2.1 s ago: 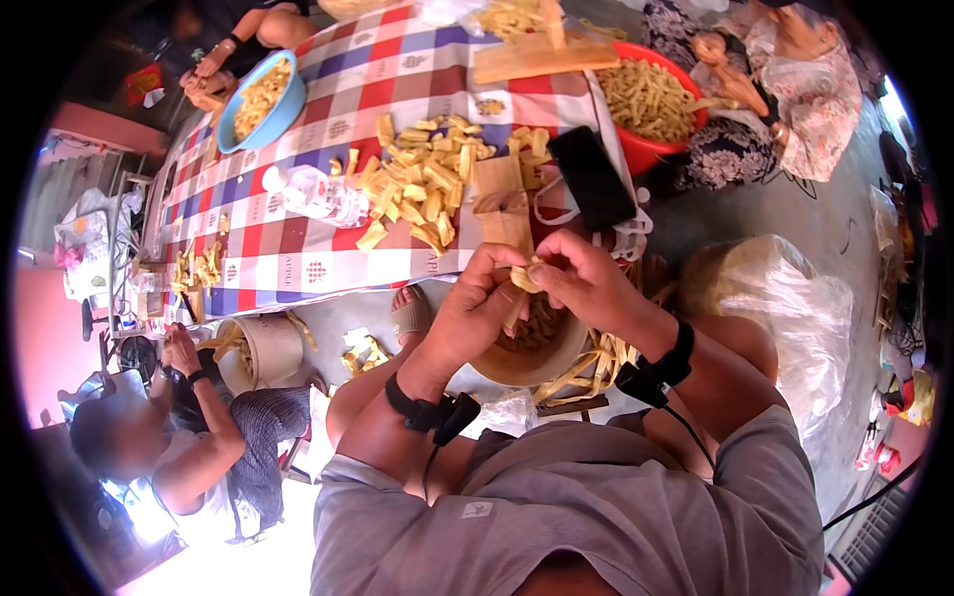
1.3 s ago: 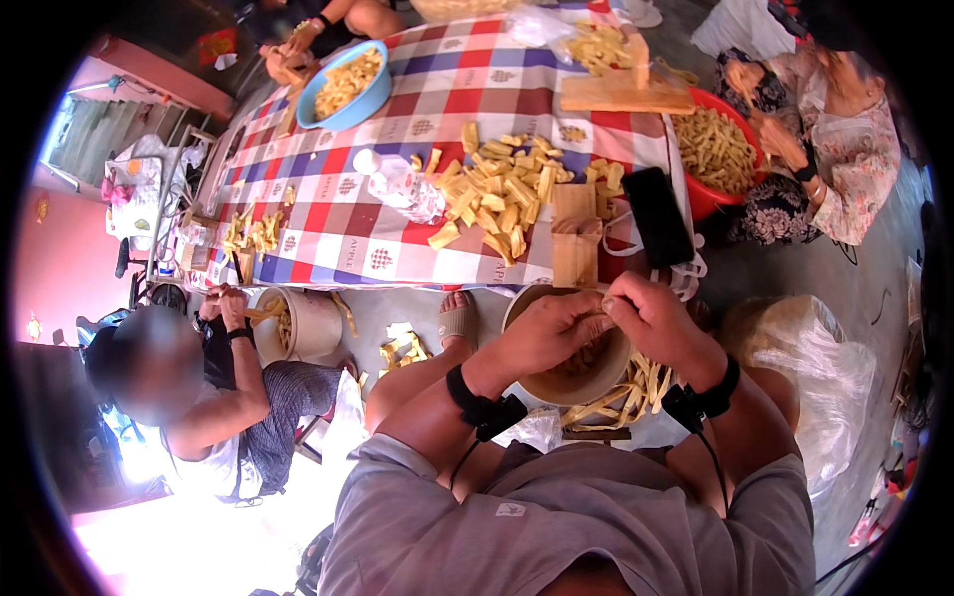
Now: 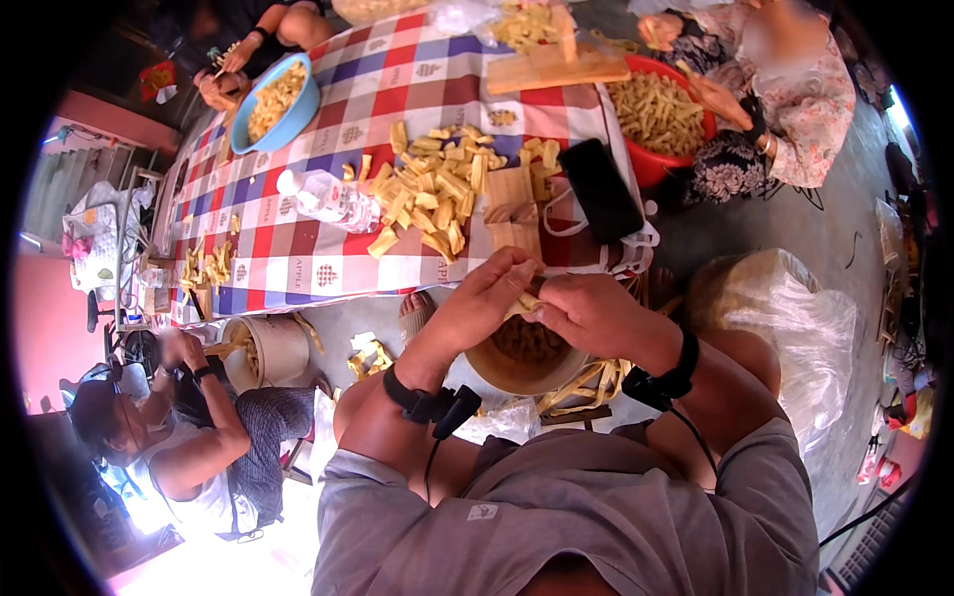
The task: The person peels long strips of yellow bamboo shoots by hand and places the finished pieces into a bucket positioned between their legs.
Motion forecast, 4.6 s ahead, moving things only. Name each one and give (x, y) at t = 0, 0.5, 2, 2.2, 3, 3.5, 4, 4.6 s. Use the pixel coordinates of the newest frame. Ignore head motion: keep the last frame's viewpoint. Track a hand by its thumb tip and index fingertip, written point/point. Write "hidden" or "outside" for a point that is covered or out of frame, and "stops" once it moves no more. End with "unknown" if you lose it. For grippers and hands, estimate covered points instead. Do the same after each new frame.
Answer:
short yellow strip: (523, 304) (536, 310) (520, 242) (521, 251) (518, 253) (509, 255) (494, 253) (473, 250)
left hand: (530, 266)/(542, 265) (537, 280)/(545, 274) (502, 243)/(502, 239) (502, 246)/(499, 244) (508, 246)/(506, 257) (499, 248)/(485, 256) (433, 206)/(430, 189) (460, 251)/(468, 213)
right hand: (539, 316)/(550, 309) (544, 319)/(562, 317) (539, 238)/(545, 229) (538, 247)/(542, 238) (532, 247)/(531, 239) (540, 249)/(542, 242) (569, 214)/(568, 205) (583, 237)/(577, 226)

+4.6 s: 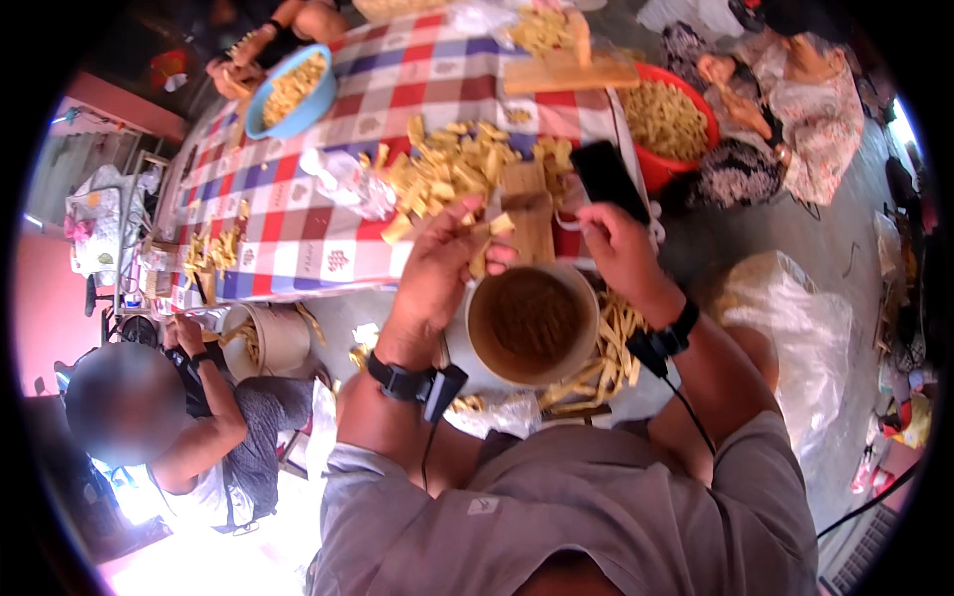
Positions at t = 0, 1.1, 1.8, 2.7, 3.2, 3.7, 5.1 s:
long yellow strip: hidden hidden (620, 330) (662, 407) (643, 430) (685, 399) (615, 280)
left hand: (477, 236)/(485, 201) (526, 310)/(529, 284) (553, 308)/(556, 287) (576, 335)/(630, 352) (187, 523)/(239, 550) (218, 434)/(221, 420) (563, 328)/(588, 318)
right hand: (592, 230)/(587, 219) (623, 343)/(613, 329) (621, 314)/(621, 318) (683, 430)/(674, 397) (777, 289)/(779, 277) unknown

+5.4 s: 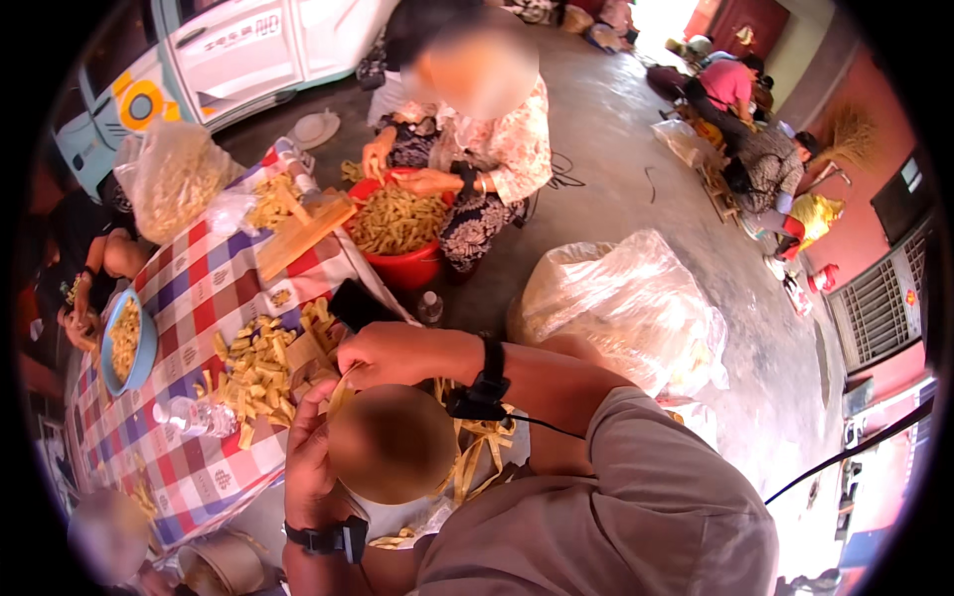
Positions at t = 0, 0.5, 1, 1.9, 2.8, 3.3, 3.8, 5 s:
long yellow strip: (341, 393) (316, 398) (302, 411) (348, 392) (350, 412) (352, 412) (343, 433) (369, 448)
left hand: (336, 418)/(330, 386) (320, 420)/(332, 417) (286, 415)/(305, 394) (342, 412)/(351, 412) (346, 425)/(344, 400) (336, 417)/(316, 388) (327, 413)/(321, 389) (356, 423)/(368, 409)
right hand: (355, 380)/(359, 375) (336, 394)/(330, 393) (329, 424)/(329, 415) (352, 369)/(352, 361) (341, 405)/(359, 433) (349, 392)/(352, 386) (341, 412)/(344, 411) (351, 417)/(328, 399)

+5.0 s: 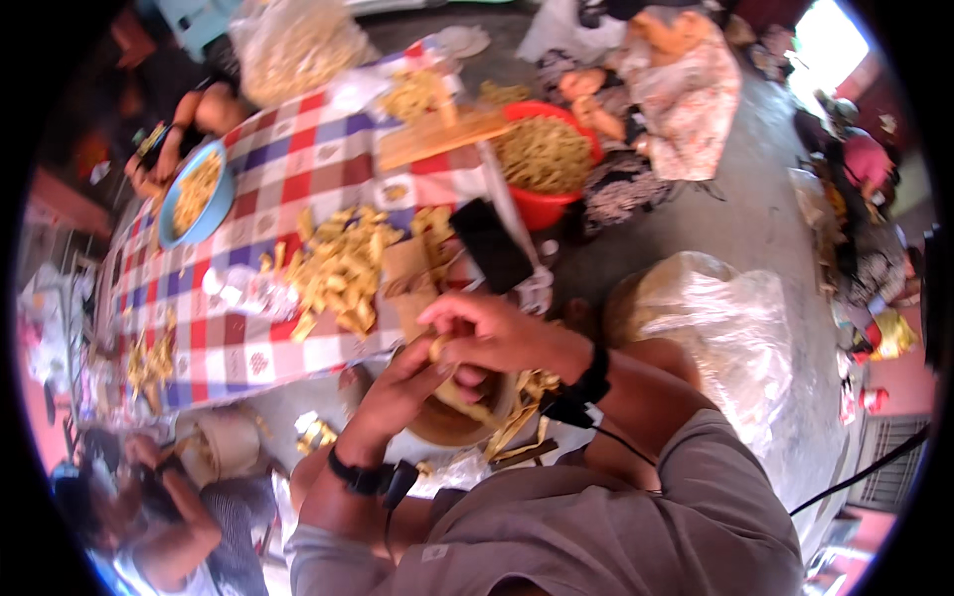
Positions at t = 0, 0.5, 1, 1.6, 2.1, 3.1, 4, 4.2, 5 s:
long yellow strip: (455, 390) (440, 401) (445, 392) (467, 374) (436, 335) (439, 372) (424, 316) (428, 310) (446, 310)
left hand: (451, 358)/(469, 348) (424, 348)/(426, 340) (430, 355)/(427, 321) (460, 362)/(464, 356) (409, 338)/(418, 331) (438, 346)/(445, 342) (406, 314)/(404, 316) (407, 308)/(406, 310) (373, 318)/(384, 299)
right hand: (449, 351)/(430, 322) (434, 348)/(427, 315) (447, 341)/(448, 336) (449, 330)/(457, 338) (454, 341)/(462, 350) (440, 383)/(451, 381) (442, 315)/(446, 307) (444, 302)/(446, 295) (455, 315)/(454, 304)

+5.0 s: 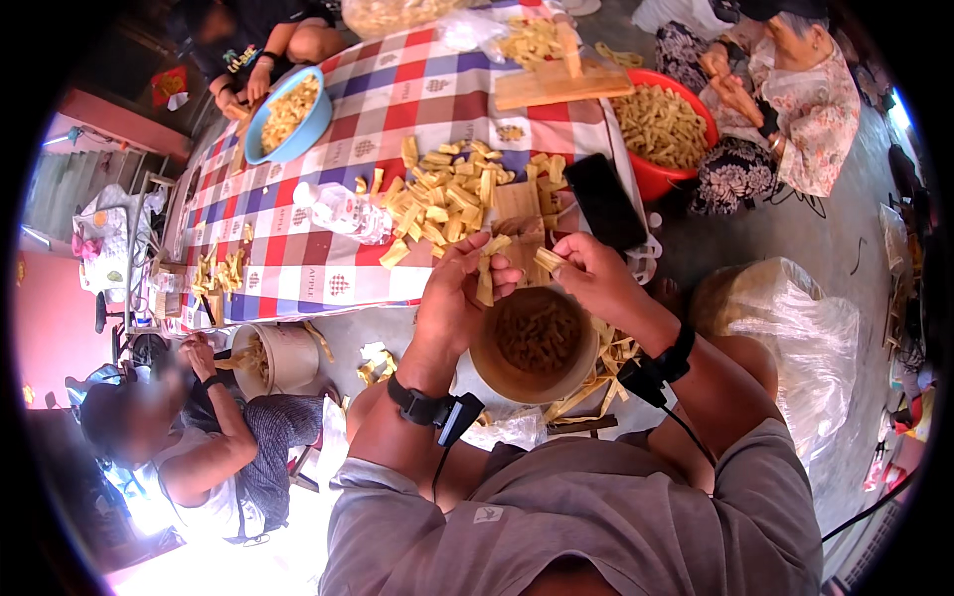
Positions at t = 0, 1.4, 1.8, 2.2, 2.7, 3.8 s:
long yellow strip: (550, 261) (570, 248) (559, 239) (556, 250) (598, 268) (561, 278)
small knotted yellow piece: (489, 265) (508, 267) (507, 261) (493, 265) (534, 335) hidden
left hand: (475, 254)/(488, 238) (512, 259)/(515, 258) (512, 257)/(513, 251) (510, 260)/(509, 259) (559, 334)/(554, 297) (539, 313)/(559, 309)
right hand: (559, 267)/(559, 255) (538, 255)/(539, 259) (535, 251)/(534, 248) (545, 256)/(549, 249) (578, 229)/(567, 249) (584, 247)/(582, 248)

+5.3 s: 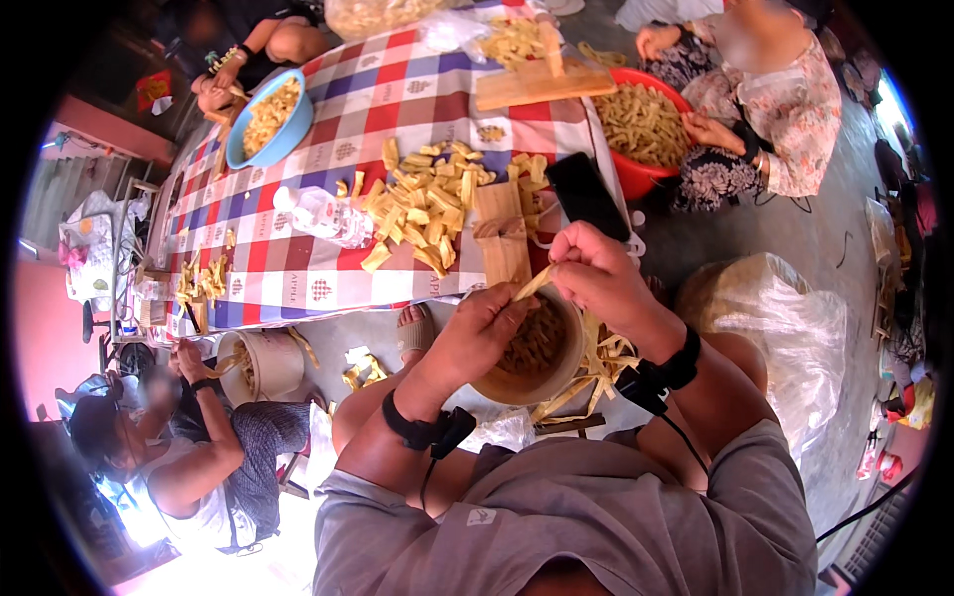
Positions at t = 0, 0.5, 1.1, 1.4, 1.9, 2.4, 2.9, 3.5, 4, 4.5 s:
long yellow strip: (534, 283) (521, 298) (534, 305) (542, 302) (524, 326) (528, 322) (532, 330) (513, 325) (523, 310) (538, 325)
left hand: (522, 307)/(533, 302) (513, 306)/(531, 290) (533, 316)/(543, 286) (521, 302)/(520, 270) (509, 293)/(518, 280) (521, 304)/(529, 298) (537, 312)/(547, 309) (509, 301)/(509, 282) (518, 310)/(520, 281) (535, 311)/(544, 294)
right hand: (554, 269)/(554, 260) (531, 278)/(532, 293) (531, 287)/(532, 287) (543, 280)/(555, 276) (525, 303)/(533, 291) (539, 293)/(532, 281) (538, 301)/(531, 269) (530, 308)/(529, 263) (539, 293)/(539, 284) (542, 281)/(545, 286)

